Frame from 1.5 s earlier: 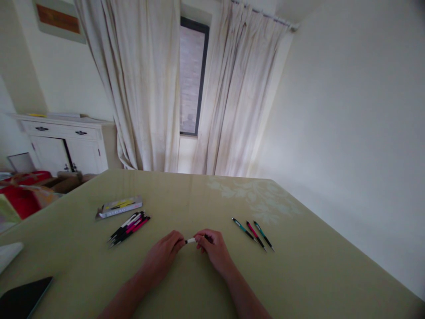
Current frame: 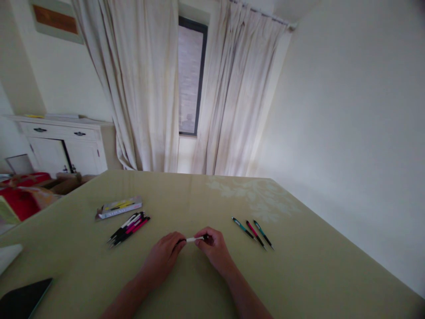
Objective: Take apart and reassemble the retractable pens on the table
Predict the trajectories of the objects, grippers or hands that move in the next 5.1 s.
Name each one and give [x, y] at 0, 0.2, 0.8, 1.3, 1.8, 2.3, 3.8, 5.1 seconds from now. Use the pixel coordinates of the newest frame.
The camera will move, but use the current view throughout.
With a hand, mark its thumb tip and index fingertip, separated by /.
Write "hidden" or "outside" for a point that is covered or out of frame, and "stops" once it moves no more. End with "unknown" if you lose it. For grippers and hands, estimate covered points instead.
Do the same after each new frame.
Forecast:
white retractable pen (barrel with black clip): [192, 239] [193, 240] [199, 238] [219, 230] [220, 234] stops
black pen grip section: [184, 241] [185, 242] [181, 241] [178, 240] [176, 241] [174, 243] [167, 239] [177, 248]
left hand: [185, 241]/[185, 247] [184, 241]/[184, 249] [180, 241]/[187, 240] [179, 241]/[183, 242] [185, 246]/[190, 246] [182, 240]/[181, 245] [178, 236]/[177, 240] [187, 246]/[187, 248]
right hand: [197, 241]/[195, 239] [197, 241]/[196, 239] [204, 240]/[202, 238] [218, 231]/[218, 232] [194, 240]/[194, 241] [201, 235]/[199, 237] [200, 238]/[198, 239] [191, 245]/[190, 247]

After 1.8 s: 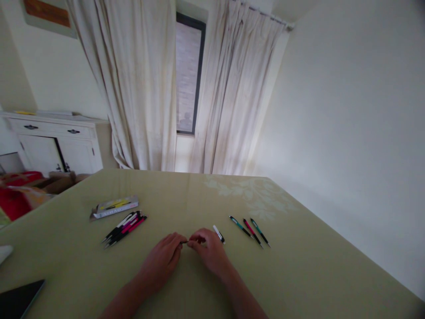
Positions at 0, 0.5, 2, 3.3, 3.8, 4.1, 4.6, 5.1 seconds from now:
black pen grip section: [173, 240] [171, 242] [164, 238] [173, 247] [173, 250] [173, 251] stops
left hand: [182, 245]/[187, 245] [179, 239]/[178, 244] [175, 235]/[174, 239] [184, 244]/[184, 247] [188, 254]/[190, 246] [187, 254]/[189, 246] [185, 256]/[190, 249] [174, 253]/[183, 233]
right hand: [191, 238]/[191, 239] [198, 234]/[196, 235] [197, 237]/[195, 238] [188, 244]/[187, 246] [199, 242]/[198, 243] [198, 243]/[198, 243] [198, 240]/[197, 241] [201, 232]/[201, 234]

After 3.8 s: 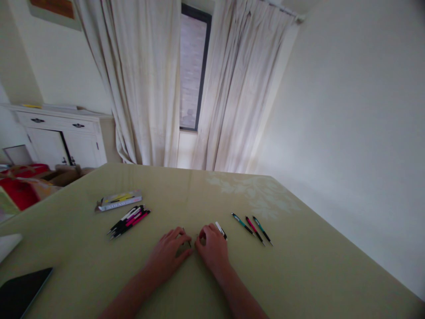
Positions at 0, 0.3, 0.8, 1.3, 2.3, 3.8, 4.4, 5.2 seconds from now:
black pen grip section: [177, 244] [177, 245] [177, 248] [177, 248] [191, 232] [208, 233] stops
left hand: [190, 249]/[192, 241] [189, 248]/[192, 241] [188, 251]/[192, 244] [176, 247]/[186, 228] [186, 239]/[192, 235] [188, 243]/[191, 243] [187, 243]/[191, 243] [183, 242]/[194, 236]
right hand: [201, 238]/[200, 238] [200, 239]/[200, 239] [200, 236]/[199, 236] [203, 228]/[203, 230] [196, 233]/[195, 235] [226, 215]/[224, 218] [217, 220]/[215, 221] [205, 226]/[203, 225]

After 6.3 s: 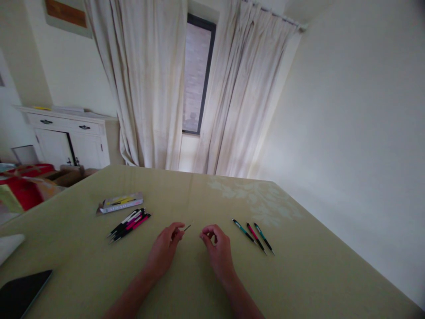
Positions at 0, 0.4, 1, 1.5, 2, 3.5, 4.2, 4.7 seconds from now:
black pen grip section: [208, 239] [208, 239] [208, 239] [208, 239] [208, 239] [195, 237] [195, 239] [193, 236]
thin ink refill: [185, 229] [181, 230] [182, 230] [190, 233] [206, 220] [211, 226] [206, 229] [194, 222]
small metal spring: [201, 236] [189, 240] [190, 238] hidden hidden hidden hidden hidden
left hand: [183, 232]/[185, 231] [183, 225]/[180, 226] [182, 224]/[178, 226] [191, 232]/[190, 232] [195, 254]/[207, 238] [193, 239]/[200, 233] [195, 243]/[200, 234] [194, 241]/[195, 225]
right hand: [203, 233]/[202, 233] [191, 241]/[189, 240] [193, 239]/[193, 238] [196, 236]/[194, 234] [208, 228]/[205, 227] [208, 227]/[209, 229] [202, 233]/[202, 234] [219, 232]/[222, 232]

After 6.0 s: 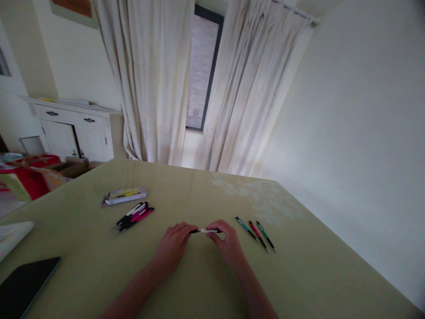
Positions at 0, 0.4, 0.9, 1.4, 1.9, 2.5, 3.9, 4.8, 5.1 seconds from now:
white retractable pen (barrel with black clip): [208, 230] [206, 233] [204, 232] [201, 237] [202, 237] [203, 235] [206, 232] [210, 231] [212, 232]
black pen grip section: [195, 231] [196, 233] [191, 233] [191, 236] [195, 235] [196, 231] [199, 230] [202, 231] [203, 233]
left hand: [190, 233]/[198, 231] [192, 232]/[198, 233] [193, 234]/[196, 233] [194, 237]/[197, 235] [193, 231]/[193, 234] [192, 228]/[191, 226] [194, 229]/[194, 231] [196, 234]/[197, 231] [198, 236]/[200, 233]
right hand: [208, 231]/[206, 230] [206, 234]/[204, 231] [205, 234]/[204, 231] [203, 233]/[202, 243] [203, 232]/[202, 242] [205, 228]/[204, 241] [207, 229]/[208, 238] [212, 223]/[213, 227] [215, 221]/[214, 220]

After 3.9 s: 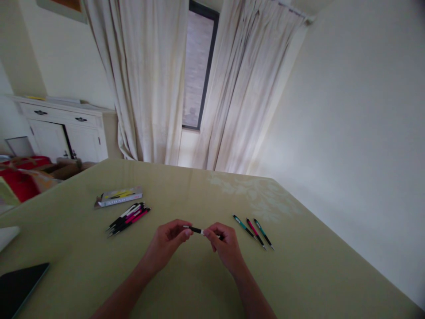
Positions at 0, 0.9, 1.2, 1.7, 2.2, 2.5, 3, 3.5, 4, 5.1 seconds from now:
white retractable pen (barrel with black clip): [203, 232] [207, 230] [208, 231] [214, 224] [238, 222] [240, 222] [244, 228] stops
black pen grip section: [195, 229] [198, 231] [200, 233] [202, 234] [220, 236] [231, 237] [250, 238] stops
pink retractable pen with black grip: [129, 219] [129, 219] [129, 219] [129, 219] [138, 213] [141, 216] [194, 238] [201, 226] [200, 229] [204, 225]
left hand: [191, 230]/[191, 231] [192, 234]/[194, 231] [195, 237]/[197, 233] [199, 239]/[201, 241] [138, 217]/[135, 212] [139, 218]/[140, 215] [195, 238]/[197, 234] [188, 229]/[186, 236] [188, 229]/[187, 237] [186, 225]/[187, 232]
right hand: [204, 229]/[205, 238] [209, 222]/[210, 227] [211, 221]/[211, 219] [210, 223]/[208, 224] [239, 224]/[239, 220] [243, 225]/[245, 224] [199, 230]/[199, 234] [209, 220]/[208, 228] [209, 221]/[207, 229] [214, 218]/[212, 226]

